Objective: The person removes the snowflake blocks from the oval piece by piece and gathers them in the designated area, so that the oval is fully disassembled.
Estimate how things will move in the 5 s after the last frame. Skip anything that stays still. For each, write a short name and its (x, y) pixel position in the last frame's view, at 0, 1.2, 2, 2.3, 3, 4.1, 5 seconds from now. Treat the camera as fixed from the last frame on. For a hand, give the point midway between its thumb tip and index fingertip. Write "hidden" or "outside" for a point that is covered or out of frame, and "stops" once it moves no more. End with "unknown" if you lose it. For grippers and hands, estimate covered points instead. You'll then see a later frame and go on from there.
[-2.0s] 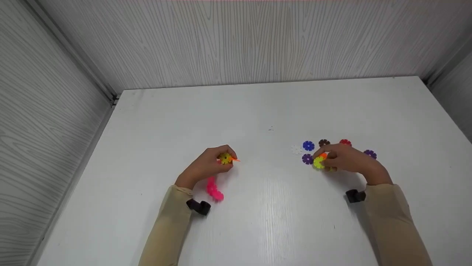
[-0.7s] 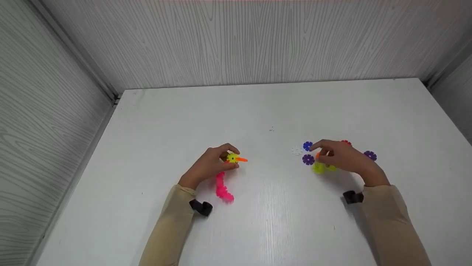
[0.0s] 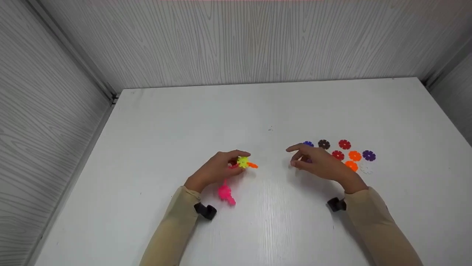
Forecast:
orange snowflake block: (252, 165) (269, 176) (274, 172) (300, 152) (302, 157) (296, 163) (296, 162)
yellow snowflake block: (243, 162) (259, 172) (261, 171) (238, 155) (240, 158) (247, 161) (256, 167)
pink snowflake block: (234, 166) (249, 176) (251, 175) (230, 161) (231, 162) (237, 163) (246, 168)
pink snowflake block: (225, 183) (240, 191) (240, 190) (223, 178) (224, 180) (227, 181) hidden
pink snowflake block: (224, 192) (237, 201) (238, 201) (223, 189) (223, 190) (226, 190) (229, 190)
pink snowflake block: (231, 201) (242, 211) (243, 212) (231, 196) (230, 199) stops
left hand: (244, 160) (257, 170) (255, 167) (237, 155) (237, 157) (244, 159) (250, 165)
right hand: (286, 156) (265, 175) (274, 168) (296, 150) (298, 154) (294, 154) (277, 157)

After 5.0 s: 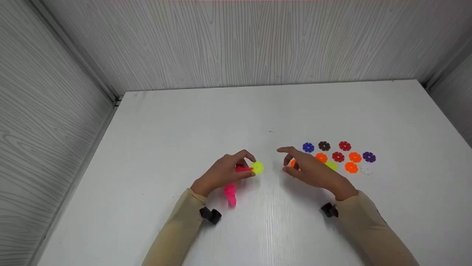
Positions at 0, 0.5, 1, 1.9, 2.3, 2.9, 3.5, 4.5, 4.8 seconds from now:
yellow snowflake block: (257, 168) (261, 170) (263, 174) (268, 177) (270, 179) (296, 155) (300, 155) (298, 159) (304, 167)
pink snowflake block: (247, 169) (251, 172) (253, 173) (257, 176) (258, 178) (240, 163) (241, 172) (248, 174) (250, 171)
pink snowflake block: (239, 169) (243, 171) (244, 173) (248, 176) (249, 177) (230, 163) (233, 170) (238, 174) (239, 172)
pink snowflake block: (230, 191) (234, 191) (233, 195) (236, 196) (236, 197) (220, 184) (219, 187) (224, 187) (226, 186)
pink snowflake block: (232, 201) (237, 202) (234, 206) (236, 207) (235, 209) (222, 194) (217, 195) (222, 197) (225, 196)
left hand: (251, 166) (254, 168) (254, 173) (257, 175) (257, 176) (238, 161) (241, 173) stops
right hand: (277, 158) (269, 166) (265, 170) (263, 177) (267, 177) (292, 153) (295, 152) (296, 156) (302, 161)

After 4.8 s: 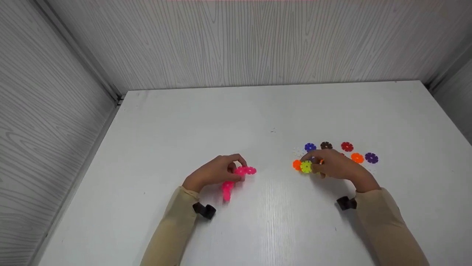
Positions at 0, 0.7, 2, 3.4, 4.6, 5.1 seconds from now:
pink snowflake block: (251, 171) (253, 169) (271, 178) hidden (336, 140) (347, 142)
pink snowflake block: (241, 171) (242, 169) (260, 175) (254, 169) (240, 165) (238, 164)
pink snowflake block: (228, 186) (230, 185) (243, 190) (237, 184) hidden hidden
pink snowflake block: (226, 196) (229, 195) (240, 196) (234, 191) (220, 183) (221, 186)
left hand: (242, 170) (243, 169) (261, 174) (252, 168) (239, 165) (237, 164)
right hand: (304, 161) (306, 161) (267, 177) unknown

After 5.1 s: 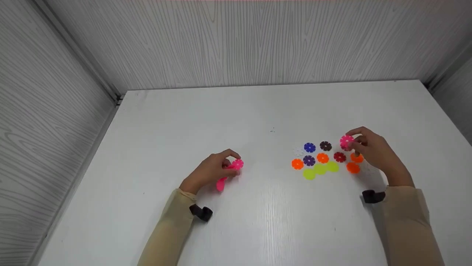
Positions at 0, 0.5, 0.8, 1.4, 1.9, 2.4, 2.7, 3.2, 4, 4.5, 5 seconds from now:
pink snowflake block: (347, 142) (343, 152) (343, 170) (337, 178) stops
pink snowflake block: (237, 164) (237, 166) (237, 167) (238, 167) (243, 168) (249, 169) (255, 170) (263, 175) (271, 181) (290, 171) (308, 161)
pink snowflake block: (230, 167) (230, 168) (230, 168) (230, 168) (234, 170) (240, 171) (246, 170) (253, 175) (260, 180) (255, 174) (239, 164)
pink snowflake block: hidden hidden hidden hidden hidden (233, 171) (238, 170) (245, 174) (250, 179) (245, 173) (230, 165)
left hand: (237, 164) (236, 166) (235, 166) (237, 166) (241, 166) (244, 167) (249, 168) (255, 172) (260, 178) (252, 171) (238, 162)
right hand: (344, 135) (339, 149) (339, 162) (331, 167) (323, 155) (308, 156) (295, 157) (276, 167) (263, 179) unknown

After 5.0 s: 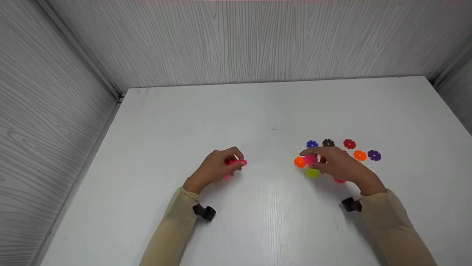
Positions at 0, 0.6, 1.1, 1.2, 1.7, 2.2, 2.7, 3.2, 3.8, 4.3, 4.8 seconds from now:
pink snowflake block: (310, 159) (323, 173) (326, 181) stops
pink snowflake block: (241, 162) (242, 167) (245, 168) (245, 168) (249, 169) (261, 174) (270, 177) (272, 179) (278, 181) (294, 167) (301, 173)
pink snowflake block: (232, 163) (233, 166) (234, 165) (234, 165) (239, 168) (250, 172) (259, 173) (261, 176) (260, 177) (247, 165) (248, 167)
pink snowflake block: (226, 177) hidden hidden hidden hidden hidden hidden hidden hidden (241, 168) (241, 169)
left hand: (240, 160) (237, 163) (243, 167) (243, 166) (244, 169) (252, 171) (260, 171) (262, 175) (258, 173) (246, 163) (247, 166)
right hand: (303, 159) (317, 171) (320, 176) (320, 175) (310, 164) (289, 168) (274, 171) (267, 180) (273, 178) (289, 165) (296, 169)

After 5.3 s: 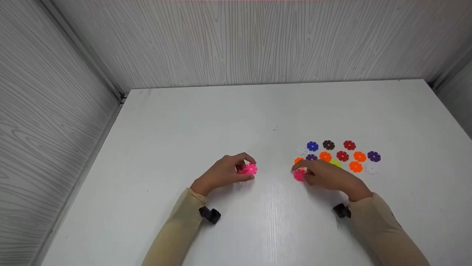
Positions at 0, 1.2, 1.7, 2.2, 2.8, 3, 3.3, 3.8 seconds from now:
pink snowflake block: (251, 169) (272, 181) (275, 181) (281, 176) (284, 174) (296, 167) (322, 169) (318, 180)
pink snowflake block: (243, 171) (264, 179) (266, 178) (270, 173) (272, 171) (258, 162) (235, 161) (260, 164)
left hand: (250, 169) (265, 177) (265, 177) (266, 172) (269, 171) (248, 162) (233, 161) (257, 162)
right hand: (296, 172) (268, 180) (269, 180) (274, 177) (279, 174) (294, 169) (318, 168) (313, 180)

